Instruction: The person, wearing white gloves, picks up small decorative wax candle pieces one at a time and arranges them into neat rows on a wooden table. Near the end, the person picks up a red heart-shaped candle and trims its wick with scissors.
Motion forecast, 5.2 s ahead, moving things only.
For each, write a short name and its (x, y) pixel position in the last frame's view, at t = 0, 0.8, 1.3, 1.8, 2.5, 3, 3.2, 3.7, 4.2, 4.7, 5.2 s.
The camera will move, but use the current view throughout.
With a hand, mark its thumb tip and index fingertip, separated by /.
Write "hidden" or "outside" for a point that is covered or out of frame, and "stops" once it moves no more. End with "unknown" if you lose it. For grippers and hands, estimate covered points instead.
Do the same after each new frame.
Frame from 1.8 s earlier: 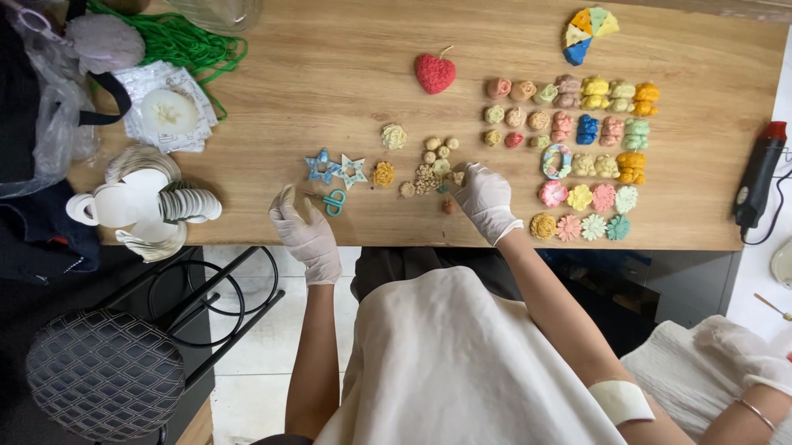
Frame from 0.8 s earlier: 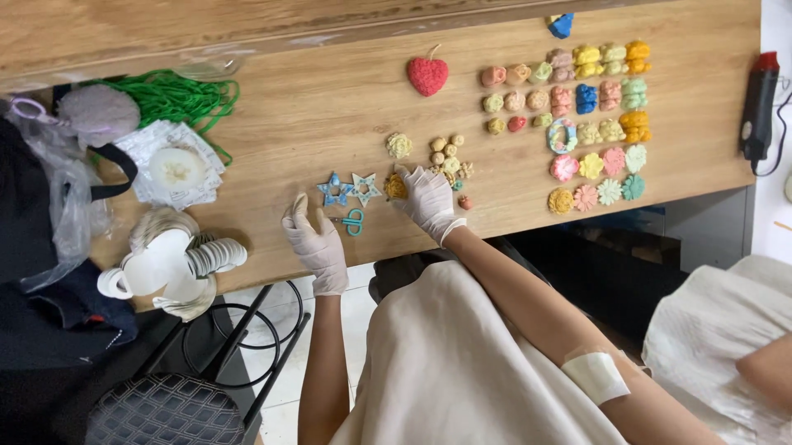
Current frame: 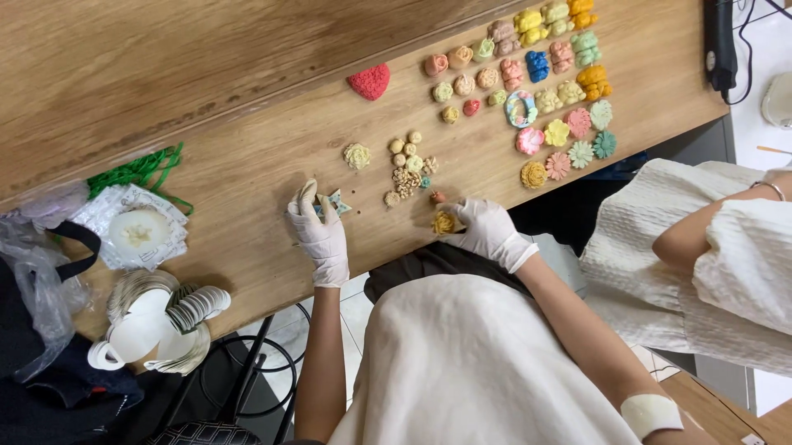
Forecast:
orange flower candle: (443, 222) (496, 126) (490, 134) (497, 133) (490, 133) (490, 133) (488, 135) (492, 135) (496, 145) (472, 162) (341, 183)
cream flower candle: (356, 156) (356, 156) (356, 156) (356, 156) (362, 165) (464, 144) (466, 143) (467, 144) (473, 153) (439, 182) (281, 182)
left hand: (323, 198)/(313, 184) (354, 225)/(340, 212) (371, 218)/(359, 204) (366, 198)/(345, 178) (378, 170)/(347, 145) (479, 152)/(451, 127) (480, 150)/(448, 126) (475, 155)/(440, 138) (481, 164)/(458, 139) (449, 194)/(427, 164) (300, 190)/(265, 170)
right hand: (440, 237)/(443, 208) (487, 140)/(499, 112) (483, 148)/(494, 115) (487, 150)/(504, 117) (506, 160)/(519, 127) (491, 149)/(503, 119) (491, 151)/(502, 122) (489, 149)/(501, 122) (490, 157)/(503, 131) (469, 179)/(479, 147) (342, 193)/(339, 169)

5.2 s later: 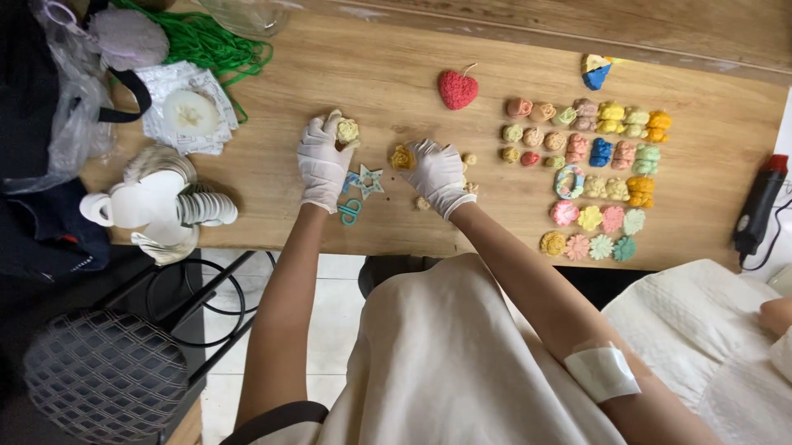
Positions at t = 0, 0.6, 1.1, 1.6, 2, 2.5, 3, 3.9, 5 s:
orange flower candle: (401, 157) (399, 136) stops
blue star candle: (350, 180) (350, 180) (341, 167) (400, 164) (513, 177) (509, 164) stops
pale blue-white star candle: (369, 180) (369, 180) (373, 176) (516, 186) (555, 183) (541, 166) stops
left hand: (357, 146)/(337, 111) (353, 193)/(320, 155) (354, 186)/(328, 167) (394, 182)/(392, 185) (514, 194)/(502, 173) (505, 181)/(501, 151) stops
right hand: (396, 167)/(405, 143) (388, 204)/(378, 159) (380, 189)/(393, 169) (538, 195)/(495, 208) (548, 196)/(563, 194) (540, 181)/(557, 168) (541, 182)/(557, 159) (544, 182)/(558, 155) (544, 183)/(555, 151)

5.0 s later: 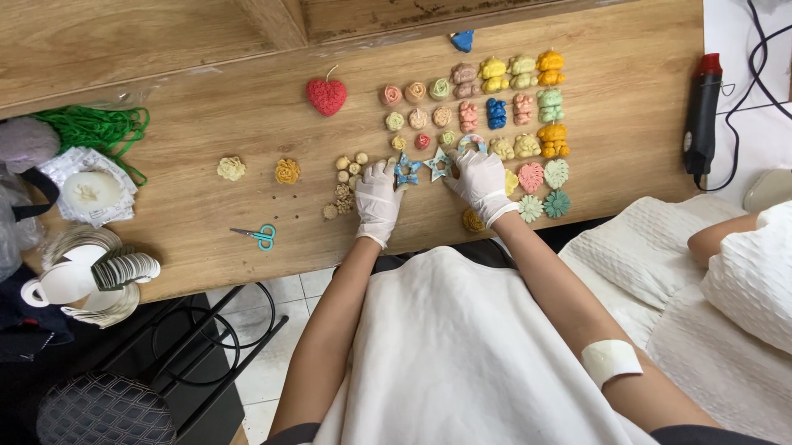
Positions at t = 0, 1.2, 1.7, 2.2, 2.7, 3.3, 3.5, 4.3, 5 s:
orange flower candle: (287, 171) (287, 171) (287, 171) (286, 168) (290, 216) (432, 245) (417, 241) (466, 239) (460, 231)
cream flower candle: (231, 168) (231, 168) (231, 168) (231, 168) (219, 165) (239, 173) (267, 192) (425, 242) (432, 236)
pale blue-white star candle: (439, 164) (456, 171) stops
left hand: (407, 188)/(391, 159) (303, 247)/(290, 234) (187, 287)/(163, 285) (154, 248)/(142, 213) (242, 187)/(197, 142) (255, 183)/(225, 161) (281, 202)/(254, 182) (429, 257)/(421, 229) (437, 249)/(429, 221)
right hand: (446, 179)/(445, 146) (396, 209)/(393, 188) (288, 192)/(305, 148) (279, 183)/(290, 151) (282, 233)/(297, 204) (417, 257)/(440, 239) (407, 255)/(423, 231) (458, 251)/(477, 232) (457, 244)/(475, 220)

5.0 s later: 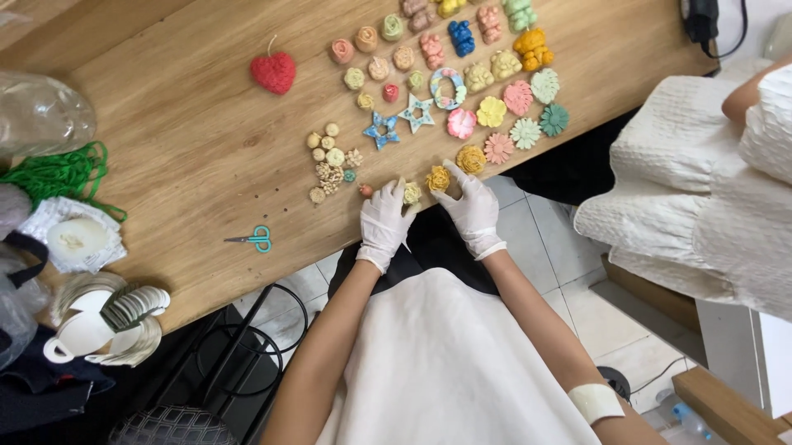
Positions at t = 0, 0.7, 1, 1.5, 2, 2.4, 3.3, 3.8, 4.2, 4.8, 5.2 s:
orange flower candle: (437, 179) (300, 235) stops
cream flower candle: (410, 193) (253, 194) stops
tiny teal flower candle: (349, 176) (349, 176) (349, 176) (349, 176) (353, 190) (367, 198) (359, 204) (359, 204) (359, 204) (360, 205) (373, 181)
tiny coral flower candle: (365, 190) (365, 190) (365, 190) (365, 190) (375, 196) (385, 200) (379, 206) (391, 204) (384, 197) (389, 186) (393, 179)
tiny beige rose candle: (313, 140) (313, 140) (313, 140) (313, 140) (313, 140) (313, 140) (313, 140) (312, 157) (311, 171) (303, 168) (303, 168)
left hand: (418, 205)/(400, 179) (270, 197)/(237, 188) (271, 195)/(238, 183) (290, 230)/(264, 214) (346, 218)/(314, 190) (343, 206)/(317, 185) (331, 202)/(308, 178) (317, 165)/(322, 143) (314, 181)/(307, 160) (314, 195)/(297, 167) (332, 235)/(319, 214)
right hand: (435, 194)/(446, 162) (309, 246)/(298, 216) (304, 244)/(289, 215) (364, 192)/(365, 171) (337, 208)/(339, 183) (359, 209)/(361, 188) (366, 209)/(386, 204) (382, 214)/(391, 205) (381, 208)/(381, 193) (368, 216)/(360, 193) (379, 192)/(373, 172)

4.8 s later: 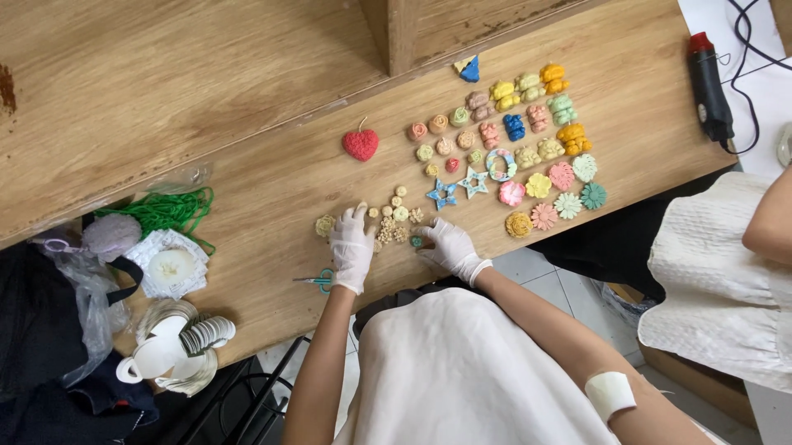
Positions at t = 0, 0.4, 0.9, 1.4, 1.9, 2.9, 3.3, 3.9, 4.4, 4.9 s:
tiny teal flower candle: (417, 241) (429, 222) (437, 215) (440, 213) (440, 211) hidden hidden (432, 209) stops
tiny coral flower candle: (438, 231) (442, 224) (448, 217) (451, 212) (451, 209) hidden hidden (446, 205) stops
tiny cream bud candle: (401, 190) (401, 190) (401, 190) (401, 190) (401, 190) (401, 190) (401, 184) (402, 173) (462, 201) (467, 197)
tiny beige bud candle: (396, 201) (396, 201) (396, 201) (396, 201) (396, 201) (396, 201) hidden hidden hidden (458, 201)
left hand: (375, 230)/(365, 205) (391, 264)/(383, 245) (428, 255)/(421, 234) (443, 227)/(432, 205) (441, 219)/(435, 206) (356, 238)/(347, 214) (362, 231)/(352, 209) (342, 247)/(328, 229) (390, 245)/(379, 224) (395, 249)/(384, 228)
right hand: (420, 253)/(416, 232) (432, 233)/(427, 216) (440, 224)/(434, 210) (450, 218)/(452, 204) (450, 215)/(454, 201) (421, 207)/(409, 192) (398, 196)/(387, 194) (408, 182)/(397, 168) (466, 210)/(454, 199) (471, 198)/(457, 194)

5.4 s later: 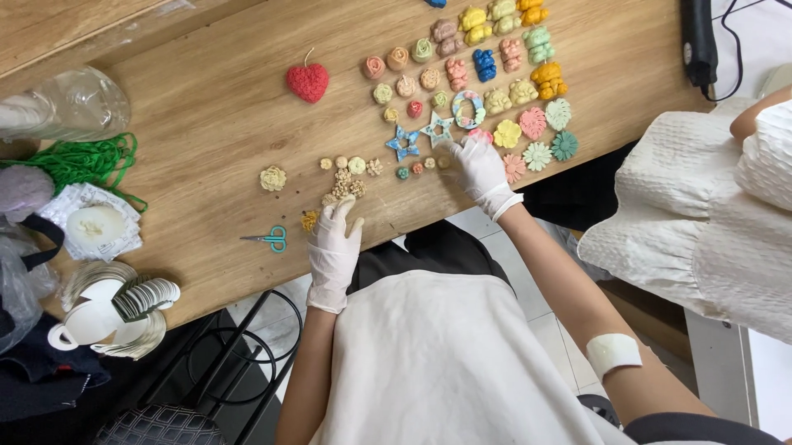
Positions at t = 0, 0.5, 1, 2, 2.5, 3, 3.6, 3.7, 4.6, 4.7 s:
tiny beige rose candle: (325, 163) (325, 163) (325, 163) (326, 165) (426, 230) (462, 195) (453, 192) (452, 193) hidden hidden
left hand: (362, 222)/(351, 199) (362, 222)/(354, 199) (361, 221)/(351, 201) (334, 172)/(320, 148) (427, 240)/(423, 197) (437, 239)/(424, 208) (417, 220)/(402, 198) (415, 206)/(400, 184) (409, 189)/(401, 180) (410, 189)/(401, 181)
right hand: (444, 171)/(444, 141) (444, 174)/(449, 154) (447, 167)/(453, 149) (450, 224)/(457, 204) (420, 238)/(421, 219) (458, 206)/(454, 188) (452, 203)/(447, 183) (454, 206)/(450, 180) (426, 180)/(425, 165) (426, 179)/(425, 164)

